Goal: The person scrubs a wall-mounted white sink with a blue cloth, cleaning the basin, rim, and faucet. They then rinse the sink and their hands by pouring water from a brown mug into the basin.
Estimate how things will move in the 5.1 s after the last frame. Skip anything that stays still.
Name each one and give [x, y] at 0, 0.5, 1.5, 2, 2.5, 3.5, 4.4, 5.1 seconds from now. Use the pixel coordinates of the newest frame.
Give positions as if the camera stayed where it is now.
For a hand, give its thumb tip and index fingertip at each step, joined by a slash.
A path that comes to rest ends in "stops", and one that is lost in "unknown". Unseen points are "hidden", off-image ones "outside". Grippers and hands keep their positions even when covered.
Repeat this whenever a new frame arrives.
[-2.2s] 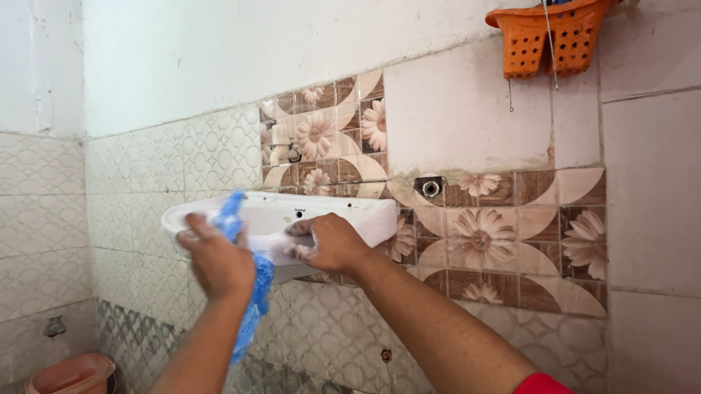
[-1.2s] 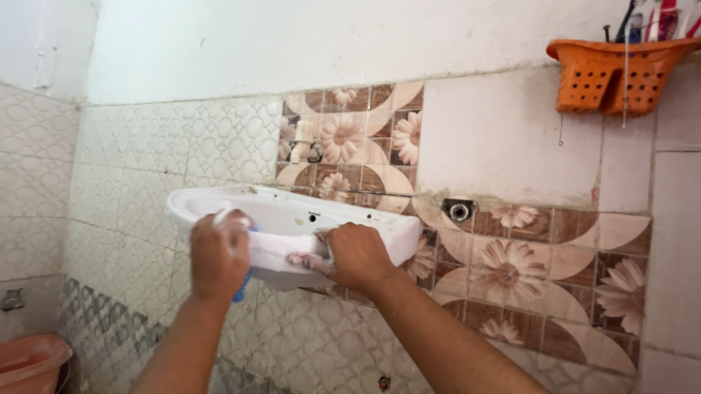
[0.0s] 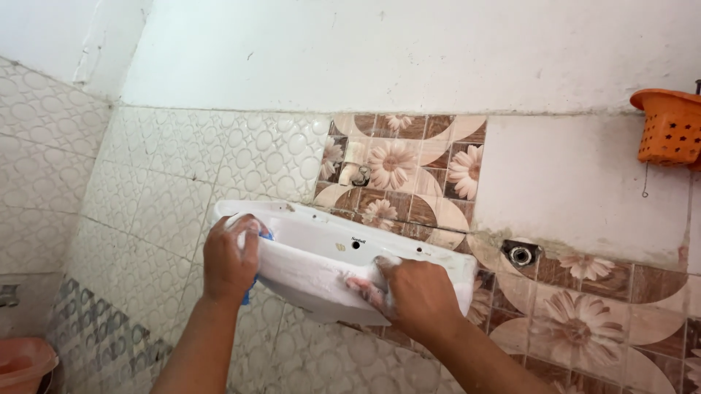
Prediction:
blue mesh cloth: [252, 268] [240, 275] [191, 296] [224, 270] [292, 310] [269, 298] [298, 316] [386, 379]
left hand: [256, 222]/[262, 226] [245, 228]/[256, 233] [245, 231]/[255, 230] [213, 199]/[221, 195] [271, 234]/[259, 207] [335, 246]/[333, 238] [365, 247]/[352, 242] [439, 247]/[393, 240]
right hand: [354, 286]/[389, 276] [286, 295]/[329, 275] [272, 282]/[313, 261] [266, 280]/[313, 261] [297, 279]/[321, 255] [366, 311]/[384, 271] [406, 325]/[423, 284] [389, 335]/[400, 274]

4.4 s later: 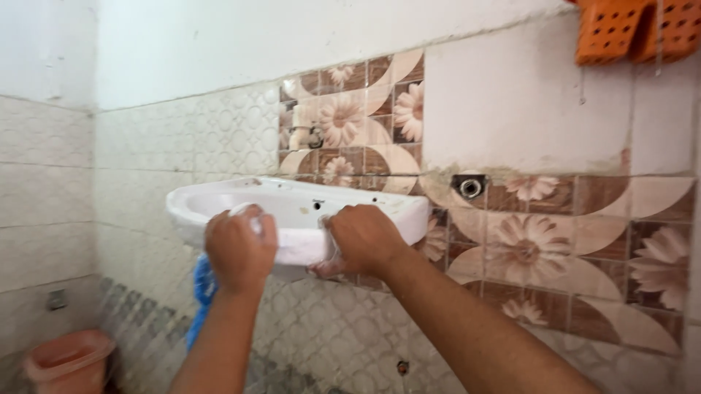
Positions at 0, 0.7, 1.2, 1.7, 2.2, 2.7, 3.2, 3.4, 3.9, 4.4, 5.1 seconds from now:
blue mesh cloth: [204, 290] [301, 329] [426, 287] [394, 293] [368, 285] [407, 263] [374, 284] [369, 284] [402, 264] [357, 286] [296, 307]
left hand: [265, 211]/[257, 208] [331, 198]/[304, 197] [315, 227]/[296, 249] [308, 221]/[289, 245] [343, 217]/[329, 234] [346, 213]/[329, 237] [342, 211]/[322, 231] [339, 214]/[318, 233] [342, 213]/[321, 228] [340, 211]/[319, 229] [248, 201]/[253, 204]
right hand: [318, 277]/[338, 235] [298, 291]/[312, 229] [384, 251]/[373, 227] [379, 228]/[378, 213] [363, 236]/[366, 218] [412, 214]/[408, 195] [370, 223]/[377, 205] [373, 233]/[368, 217] [408, 212]/[407, 195] [378, 223]/[382, 199] [273, 269]/[279, 234]

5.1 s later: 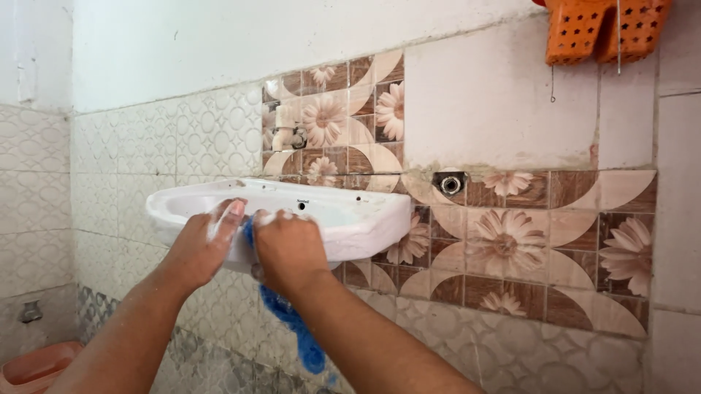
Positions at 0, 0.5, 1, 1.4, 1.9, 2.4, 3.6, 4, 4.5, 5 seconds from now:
blue mesh cloth: [287, 309] [303, 291] [309, 293] [280, 268] [231, 265] [257, 303] [267, 282] [226, 270] [178, 283] [222, 297]
left hand: [239, 206]/[244, 208] [288, 286]/[255, 215] [317, 303]/[274, 209] [283, 284]/[284, 223] [248, 271]/[229, 217] [256, 244]/[249, 213] [235, 208]/[196, 211] [180, 210]/[159, 205] [187, 211]/[179, 208] [242, 215]/[232, 212]
right hand: [264, 272]/[270, 237] [282, 279]/[271, 236] [290, 263]/[292, 210] [300, 272]/[303, 223] [294, 260]/[307, 225] [274, 243]/[275, 220] [248, 259]/[277, 225] [239, 252]/[281, 225] [279, 281]/[310, 234] [277, 270]/[303, 221]

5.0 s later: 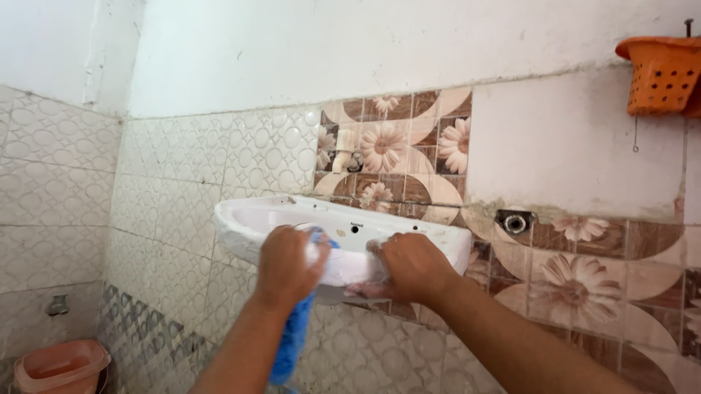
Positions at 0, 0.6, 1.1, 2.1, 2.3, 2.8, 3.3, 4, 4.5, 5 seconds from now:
blue mesh cloth: [297, 320] [323, 316] [338, 324] [283, 302] [296, 307] [284, 301] [331, 336] [425, 279] [493, 286] [502, 265]
left hand: [324, 238]/[312, 235] [354, 246]/[340, 246] [363, 242]/[347, 245] [307, 228]/[291, 230] [318, 232]/[298, 236] [305, 229]/[290, 225] [362, 244]/[347, 244] [446, 230]/[423, 207] [385, 257]/[371, 263] [372, 257]/[356, 256]
right hand: [359, 298]/[381, 251] [363, 296]/[391, 257] [363, 296]/[394, 265] [352, 293]/[386, 254] [355, 297]/[389, 261] [360, 295]/[386, 252] [371, 296]/[393, 271] [437, 260]/[451, 222] [408, 271]/[408, 255] [421, 254]/[414, 251]

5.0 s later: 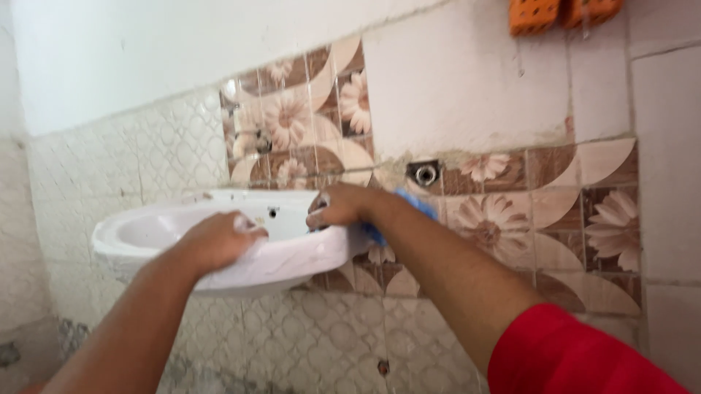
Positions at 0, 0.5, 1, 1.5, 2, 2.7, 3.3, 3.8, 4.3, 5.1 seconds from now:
blue mesh cloth: [400, 213] [370, 196] [348, 221] [313, 290] [299, 287] [296, 291] [317, 305] [327, 312] [335, 299] [299, 324]
left hand: [261, 237]/[251, 237] [250, 244]/[242, 250] [200, 247]/[195, 259] [199, 240]/[200, 252] [198, 237]/[201, 248] [203, 241]/[203, 252] [206, 251]/[221, 247] [197, 254]/[214, 255] [208, 295]/[224, 283] [201, 305]/[232, 284]
right hand: [313, 222]/[313, 218] [307, 224]/[309, 228] [278, 260]/[279, 274] [251, 306]/[251, 296] [285, 286]/[264, 289] [260, 255]/[271, 255] [278, 282]/[271, 282] [270, 299]/[266, 300] [277, 294]/[272, 291] [270, 287]/[269, 292]

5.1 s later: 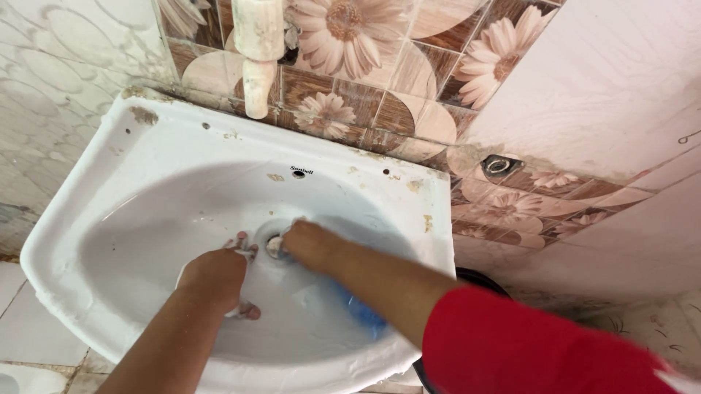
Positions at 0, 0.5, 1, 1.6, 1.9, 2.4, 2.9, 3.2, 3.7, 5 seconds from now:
blue mesh cloth: [359, 306] [288, 307] [296, 319] [324, 293] [321, 289] [324, 288] [318, 254] [334, 270] [336, 290] [348, 252]
left hand: [252, 324]/[246, 258] [254, 324]/[240, 238] [246, 321]/[232, 237] [251, 327]/[234, 228] [253, 329]/[232, 243] [254, 328]/[225, 250] [251, 325]/[229, 246] [251, 326]/[227, 250] [249, 322]/[232, 256] [252, 322]/[231, 233]
right hand: [295, 250]/[293, 252] [287, 240]/[292, 235] [268, 259]/[271, 248] [265, 237]/[258, 234] [260, 233]/[251, 231] [255, 233]/[249, 232] [251, 234]/[240, 230] [275, 251]/[272, 245] [271, 256]/[268, 261] [271, 232]/[273, 224]

